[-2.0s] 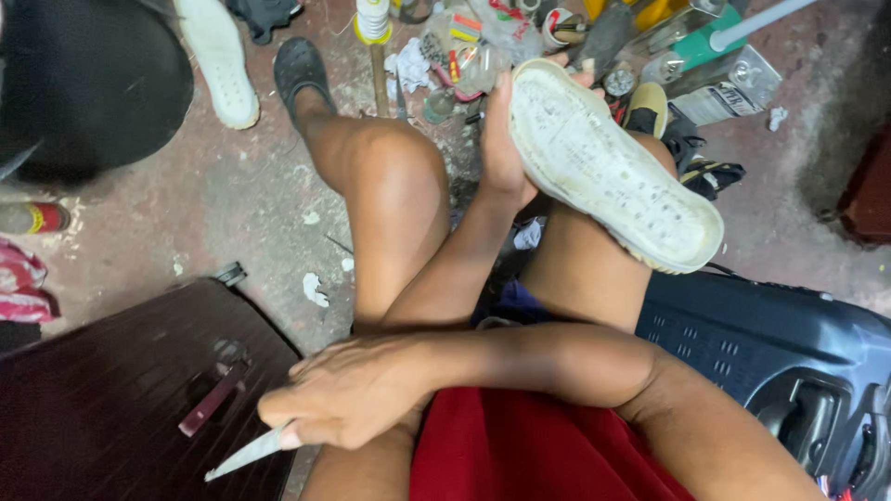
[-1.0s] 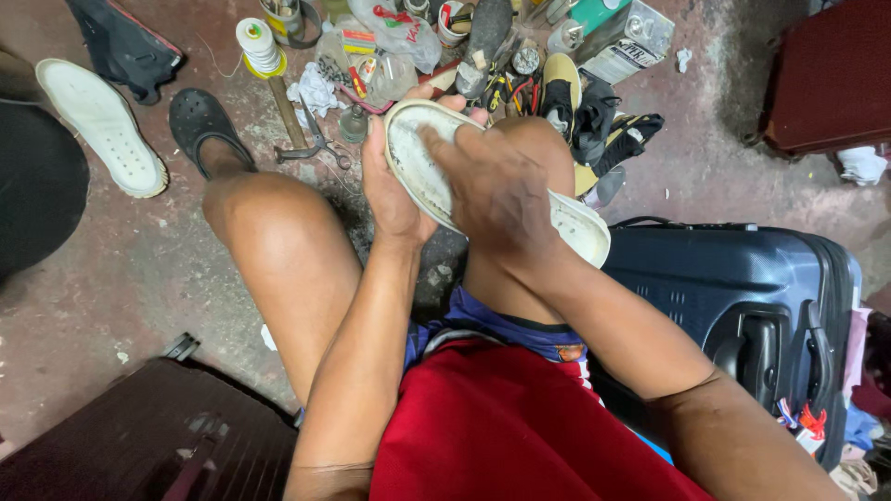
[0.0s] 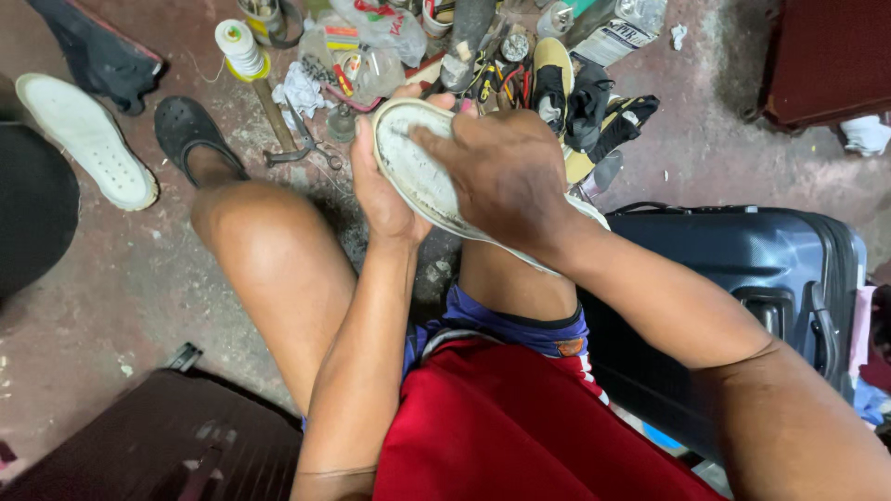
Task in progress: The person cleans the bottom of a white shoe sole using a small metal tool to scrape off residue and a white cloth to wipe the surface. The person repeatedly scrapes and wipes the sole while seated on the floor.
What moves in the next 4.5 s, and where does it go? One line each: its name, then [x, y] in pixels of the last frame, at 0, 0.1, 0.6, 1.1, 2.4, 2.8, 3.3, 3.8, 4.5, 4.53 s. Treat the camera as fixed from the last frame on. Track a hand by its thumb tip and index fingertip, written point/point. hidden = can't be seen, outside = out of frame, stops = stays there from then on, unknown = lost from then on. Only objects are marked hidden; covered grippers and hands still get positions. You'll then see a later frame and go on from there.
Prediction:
white shoe sole with residue: [445, 188] [447, 187] [437, 182] [444, 187] [442, 183] [445, 189] [441, 190] [430, 190] stops
metal scraping blade: [471, 161] [473, 153] [460, 165] [462, 161] [471, 192] [484, 183] [466, 171] [452, 163] [452, 189] [450, 188]
left hand: [358, 118]/[419, 88] [359, 117]/[419, 88] [355, 118]/[419, 89] [355, 117]/[419, 89] [358, 122]/[421, 93] [356, 122]/[416, 93] [345, 124]/[408, 92] [347, 124]/[412, 89] [341, 128]/[409, 99] [341, 128]/[407, 99]
right hand: [451, 171]/[418, 132] [450, 159]/[421, 113] [433, 171]/[403, 128] [436, 181]/[405, 132] [448, 201]/[413, 149] [459, 201]/[423, 148] [451, 179]/[415, 136] [432, 178]/[404, 129] [440, 206]/[404, 161] [439, 208]/[403, 161]

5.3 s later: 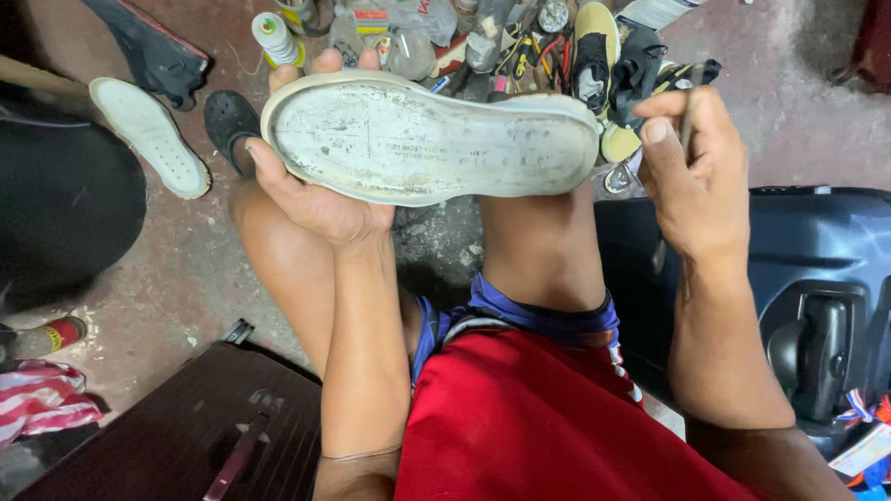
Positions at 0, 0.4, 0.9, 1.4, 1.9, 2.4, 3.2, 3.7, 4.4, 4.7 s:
white shoe sole with residue: [429, 142] [482, 144] [586, 93] [514, 50] [485, 55] [481, 63] [490, 66] [487, 69] [495, 68] [502, 69]
metal scraping blade: [679, 160] [667, 130] [752, 125] [632, 163] [591, 117] [590, 157] [571, 202] [572, 196] [578, 206] [579, 214]
left hand: [248, 149]/[293, 82] [271, 140]/[354, 114] [458, 147]/[503, 90] [459, 81]/[489, 3] [455, 83]/outside [450, 115]/[455, 16] [470, 143]/[467, 23] [471, 145]/[463, 29] [472, 152]/[462, 37] [480, 152]/[468, 37]
right hand: [643, 118]/[641, 118] [638, 107]/[635, 99] outside [581, 148]/[594, 152] [545, 102]/[549, 94] [536, 142]/[551, 136] [525, 211]/[515, 182] [524, 210]/[507, 175] [531, 209]/[524, 183] [537, 216]/[527, 185]

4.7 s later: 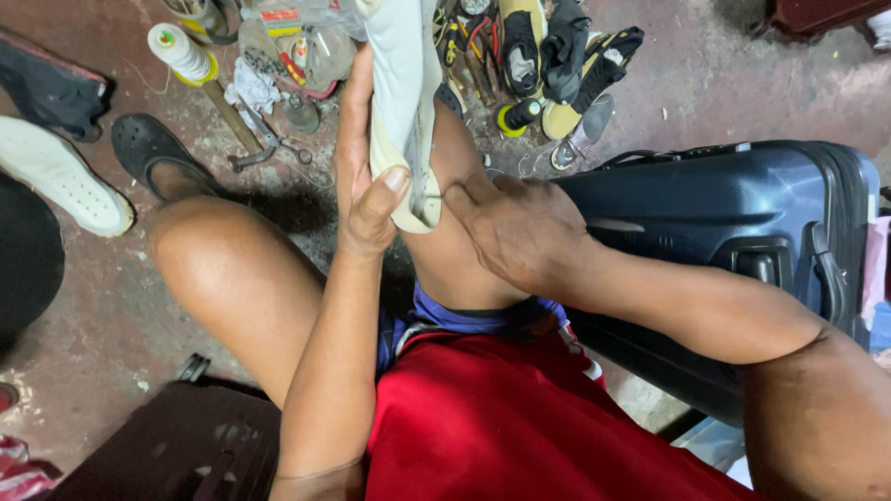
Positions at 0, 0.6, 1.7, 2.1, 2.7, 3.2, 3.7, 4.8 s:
white shoe sole with residue: [404, 86] [391, 85] [375, 78] [287, 62] [380, 253] [417, 233] [444, 216] [420, 174]
metal scraping blade: [518, 210] [520, 198] [530, 210] [490, 116] [525, 100] [544, 138] [534, 153] [503, 114]
left hand: [397, 176]/[365, 57] [393, 179]/[355, 59] [390, 167]/[331, 61] [383, 156]/[348, 69] [165, 268]/[297, 181] [346, 279]/[382, 208] [391, 257]/[415, 195] [368, 219]/[387, 155]
right hand: [478, 220]/[462, 191] [474, 218]/[457, 187] [476, 234]/[459, 209] [449, 108]/[456, 85] [484, 149]/[479, 128] [499, 113]/[508, 116] [484, 139]/[478, 120] [422, 105]/[429, 104]

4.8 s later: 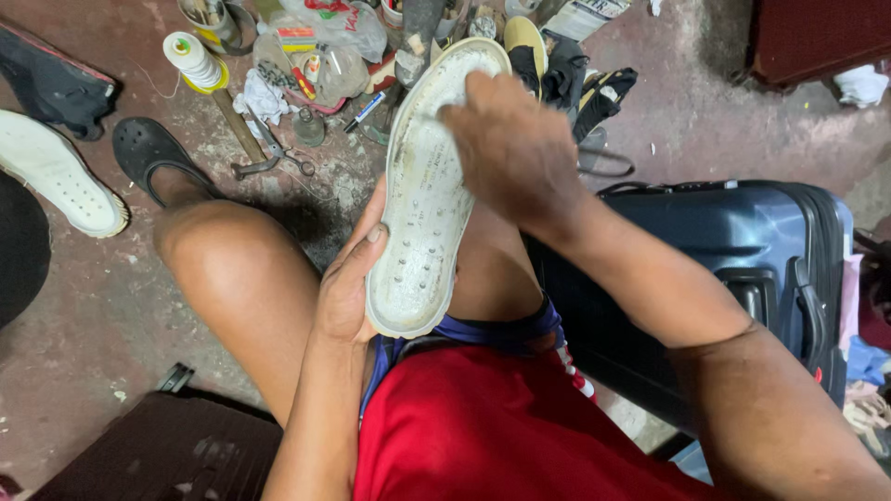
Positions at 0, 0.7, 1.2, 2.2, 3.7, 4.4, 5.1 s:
metal scraping blade: [512, 139] [497, 154] [497, 151] [483, 170] [491, 152] [491, 170] [491, 155]
right hand: [436, 127]/[442, 126] [446, 141]/[434, 137] [441, 155]/[435, 148] [428, 161]/[418, 159] [434, 147]/[432, 150] [430, 164]/[436, 170] [429, 163]/[432, 167]

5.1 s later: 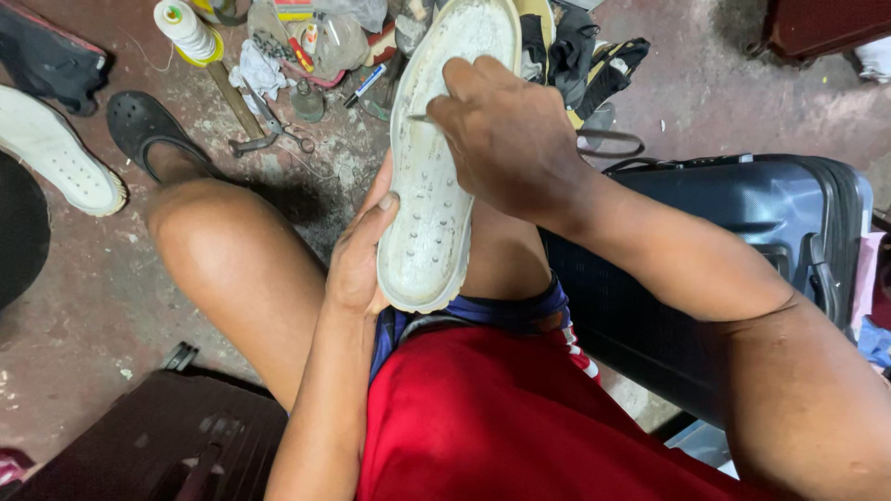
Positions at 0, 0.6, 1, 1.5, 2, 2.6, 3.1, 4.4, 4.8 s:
metal scraping blade: [510, 132] [510, 142] [510, 131] [514, 120] [517, 142] [499, 165] [498, 131] [500, 154] [499, 125]
left hand: [394, 207]/[408, 150] [397, 208]/[408, 154] [400, 207]/[412, 148] [401, 212]/[406, 151] [409, 204]/[405, 142] [424, 194]/[398, 139] [421, 191]/[386, 135] [422, 188]/[381, 131] [411, 186]/[393, 141]
right hand: [444, 138]/[447, 143] [445, 147]/[440, 142] [451, 129]/[447, 121] [453, 97]/[449, 99] [445, 133]/[443, 126] [437, 153]/[435, 143] [434, 110]/[439, 124] [439, 163]/[443, 170] [462, 133]/[477, 124]

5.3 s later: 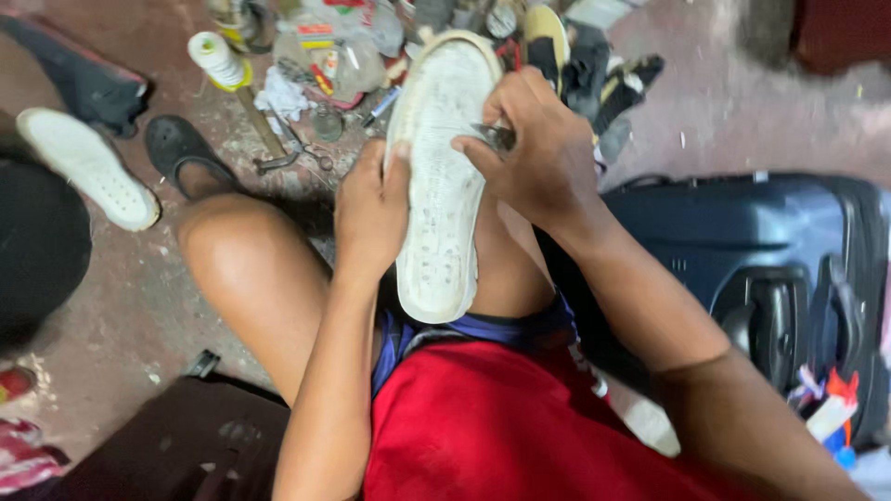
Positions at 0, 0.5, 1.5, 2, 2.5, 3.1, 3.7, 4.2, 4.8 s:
white shoe sole with residue: [440, 178] [446, 179] [452, 175] [454, 179] [460, 171] [458, 172] [453, 180] [431, 195] [425, 168]
metal scraping blade: [501, 138] [516, 140] [522, 150] [515, 147] [515, 145] [520, 139] [512, 128] [555, 120] [561, 172]
left hand: [403, 144]/[399, 160] [403, 166]/[400, 143] [408, 194]/[400, 188] [408, 190]/[397, 191] [386, 211]/[377, 212] [427, 206]/[421, 193] [324, 149]/[334, 178] [349, 134]/[367, 125] [319, 128]/[345, 68]
right hand: [455, 140]/[495, 111] [465, 149]/[495, 117] [489, 145]/[494, 119] [488, 151]/[490, 117] [493, 148]/[491, 115] [494, 143]/[493, 114] [485, 136]/[478, 115] [559, 97]/[530, 110] [520, 173]/[519, 152]

